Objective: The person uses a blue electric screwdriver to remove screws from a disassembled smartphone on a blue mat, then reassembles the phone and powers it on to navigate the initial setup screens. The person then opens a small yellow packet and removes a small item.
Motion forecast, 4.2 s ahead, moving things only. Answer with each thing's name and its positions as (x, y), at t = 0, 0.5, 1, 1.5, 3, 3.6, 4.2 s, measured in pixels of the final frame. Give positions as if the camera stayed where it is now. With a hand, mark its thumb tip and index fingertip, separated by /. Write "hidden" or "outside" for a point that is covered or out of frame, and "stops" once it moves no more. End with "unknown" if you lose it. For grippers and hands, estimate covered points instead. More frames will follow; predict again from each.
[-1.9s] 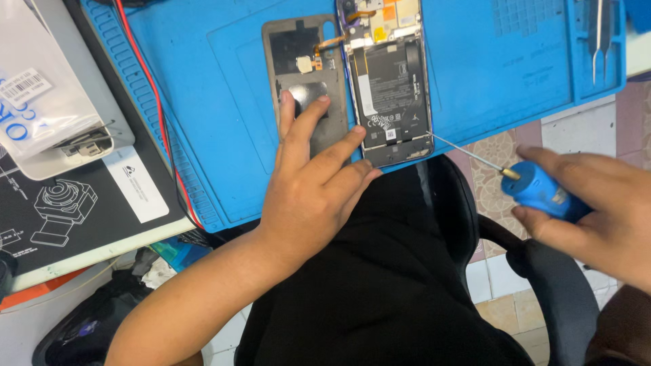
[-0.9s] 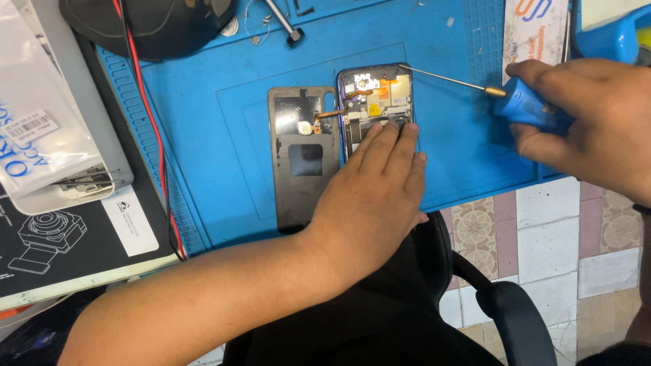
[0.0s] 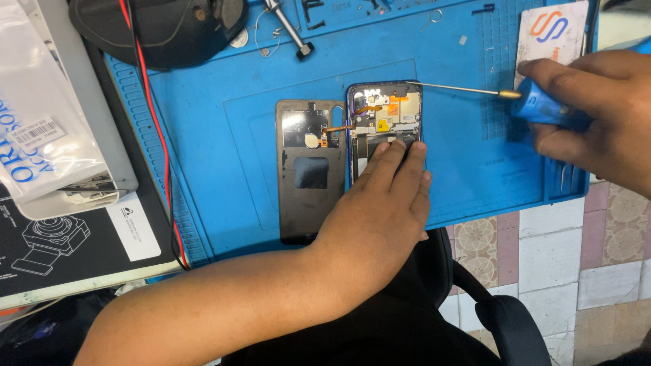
blue electric screwdriver: (541, 105) (536, 104) (516, 114) (506, 105) (523, 132) stops
left hand: (426, 234)/(425, 169) (425, 236)/(422, 170) (420, 238)/(422, 173) (418, 235)/(423, 171) (473, 208)/(437, 105) (472, 207)/(434, 112) (470, 206)/(431, 113)
right hand: (533, 127)/(522, 68) (534, 127)/(519, 66) (509, 135)/(498, 72) (507, 126)/(496, 69) (521, 162)/(513, 99) (520, 157)/(512, 89) (521, 157)/(516, 87)

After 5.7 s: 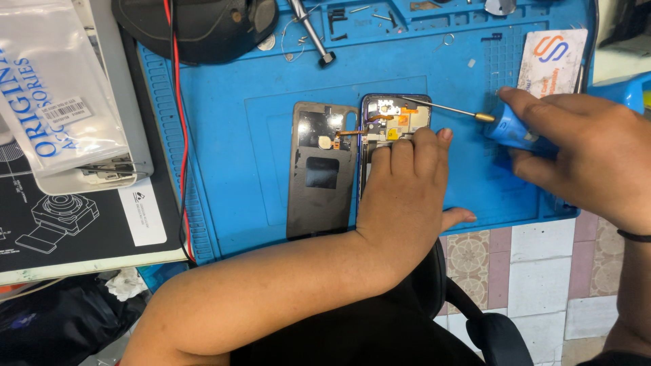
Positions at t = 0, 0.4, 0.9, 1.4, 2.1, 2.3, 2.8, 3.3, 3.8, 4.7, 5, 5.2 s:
left hand: (471, 220)/(441, 127) (469, 222)/(440, 130) (470, 219)/(441, 127) (472, 221)/(443, 127) (473, 222)/(443, 126) (473, 222)/(444, 127) (472, 220)/(442, 126) (471, 218)/(441, 126) (428, 163)/(438, 146) (369, 86)/(351, 74) (357, 84)/(364, 83) (351, 83)/(358, 81)
right hand: (515, 160)/(502, 92) (512, 154)/(495, 90) (510, 146)/(500, 81) (506, 160)/(488, 94) (508, 159)/(492, 92) (509, 159)/(498, 93) (510, 160)/(495, 94) (509, 155)/(496, 89) (510, 154)/(506, 89) (502, 151)/(490, 94) (505, 153)/(495, 94) (506, 153)/(497, 92)

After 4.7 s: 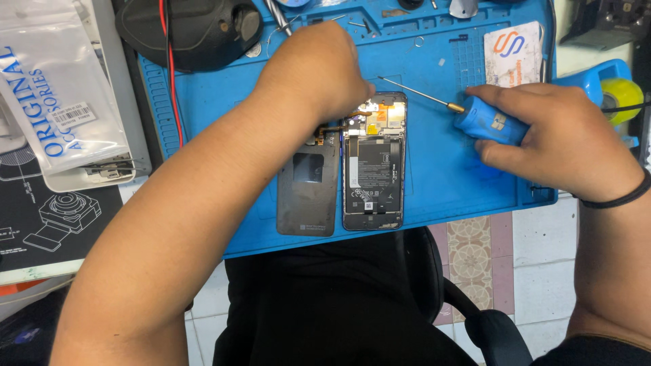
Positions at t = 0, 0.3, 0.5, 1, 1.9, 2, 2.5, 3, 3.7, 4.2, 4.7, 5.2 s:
blue electric screwdriver: (489, 122) (494, 122) (495, 122) (485, 131) (483, 130) (486, 130) (481, 127) (469, 125) (507, 143) (480, 278) (509, 265) (523, 260)
left hand: (357, 93)/(339, 82) (345, 90)/(351, 90) (339, 90)/(346, 88) (379, 135)/(347, 72) (391, 159)/(359, 61) (390, 159)/(360, 61) (390, 158)/(358, 51) (389, 158)/(355, 51) (387, 135)/(371, 66) (335, 300)/(347, 279) (351, 337)/(338, 343) (178, 281)/(175, 279)
right hand: (486, 148)/(470, 94) (488, 149)/(474, 94) (489, 150)/(476, 92) (490, 156)/(467, 101) (489, 159)/(469, 95) (492, 161)/(472, 96) (488, 155)/(465, 96) (474, 154)/(454, 96) (499, 176)/(490, 113) (478, 309)/(459, 246) (512, 272)/(486, 222) (531, 213)/(513, 165)

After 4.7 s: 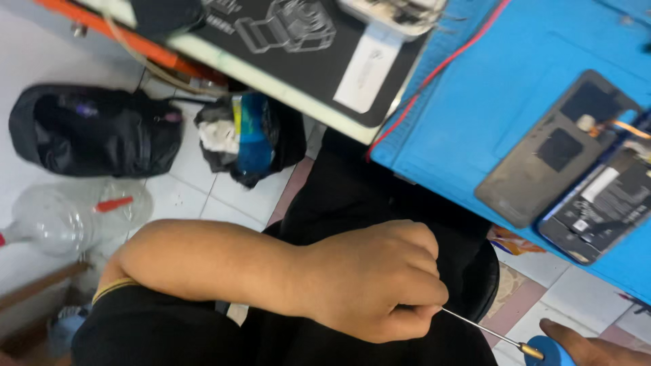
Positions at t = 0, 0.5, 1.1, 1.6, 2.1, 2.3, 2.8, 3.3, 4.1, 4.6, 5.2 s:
blue electric screwdriver: (547, 355) (567, 361) outside (524, 328) (514, 283) (514, 284) (515, 284) (518, 270) (521, 267) (532, 273) (526, 272)
left hand: (427, 319)/(408, 316) (256, 157)/(254, 153) (207, 129)/(191, 132) (371, 269)/(392, 233) (543, 230)/(596, 179) (527, 232)/(590, 180) (527, 229)/(591, 182) (532, 229)/(595, 181) (533, 226)/(605, 172) (546, 223)/(616, 171) (537, 229)/(606, 172)
right hand: (547, 362)/(552, 305) (590, 326)/(606, 275) (586, 365)/(596, 322) (541, 313)/(534, 274) (519, 263)/(546, 232) (516, 262)/(545, 233) (515, 258)/(564, 239) (516, 247)/(571, 234) (523, 243)/(561, 232) (529, 248)/(575, 231) (526, 248)/(564, 231)

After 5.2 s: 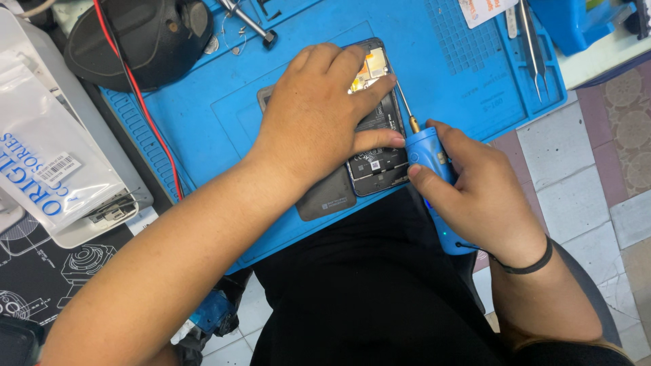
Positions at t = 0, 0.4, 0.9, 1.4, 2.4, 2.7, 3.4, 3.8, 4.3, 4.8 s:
blue electric screwdriver: (433, 179) (429, 175) (429, 168) (429, 171) (430, 172) (427, 172) (427, 171) (427, 169) (428, 167) (432, 164)
left hand: (401, 152)/(388, 75) (400, 161)/(385, 75) (407, 153)/(390, 72) (406, 158)/(394, 76) (406, 160)/(389, 70) (404, 160)/(385, 70) (403, 160)/(382, 69) (402, 160)/(380, 68) (403, 158)/(377, 69) (402, 163)/(385, 63)
right hand: (412, 169)/(422, 126) (410, 166)/(420, 123) (409, 158)/(418, 118) (409, 166)/(418, 120) (409, 166)/(422, 121) (406, 164)/(423, 118) (406, 165)/(422, 119) (406, 164)/(421, 116) (407, 164)/(421, 114) (411, 163)/(423, 111)

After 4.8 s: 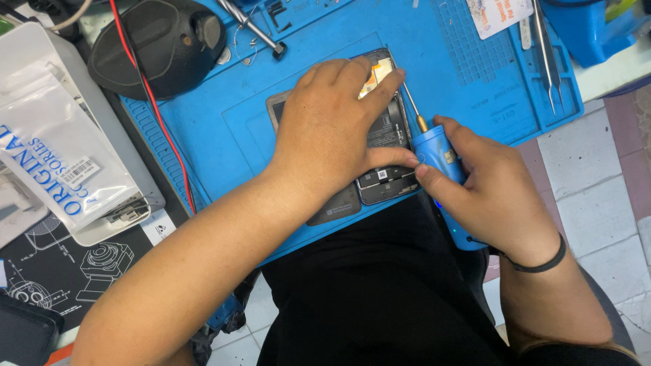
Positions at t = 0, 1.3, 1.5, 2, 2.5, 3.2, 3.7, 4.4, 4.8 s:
blue electric screwdriver: (441, 174) (437, 173) (431, 171) (431, 174) (431, 174) (424, 179) (416, 179) stops
left hand: (411, 172)/(396, 71) (407, 172)/(386, 75) (400, 171)/(389, 66) (402, 164)/(384, 1) (399, 154)/outside (358, 54)/(338, 55) (349, 50)/outside (358, 51)/(367, 31) (299, 24)/(297, 1)
right hand: (420, 172)/(435, 120) (415, 170)/(429, 120) (410, 171)/(426, 121) (412, 170)/(427, 123) (410, 166)/(426, 122) (407, 174)/(409, 130) (397, 172)/(403, 126) stops

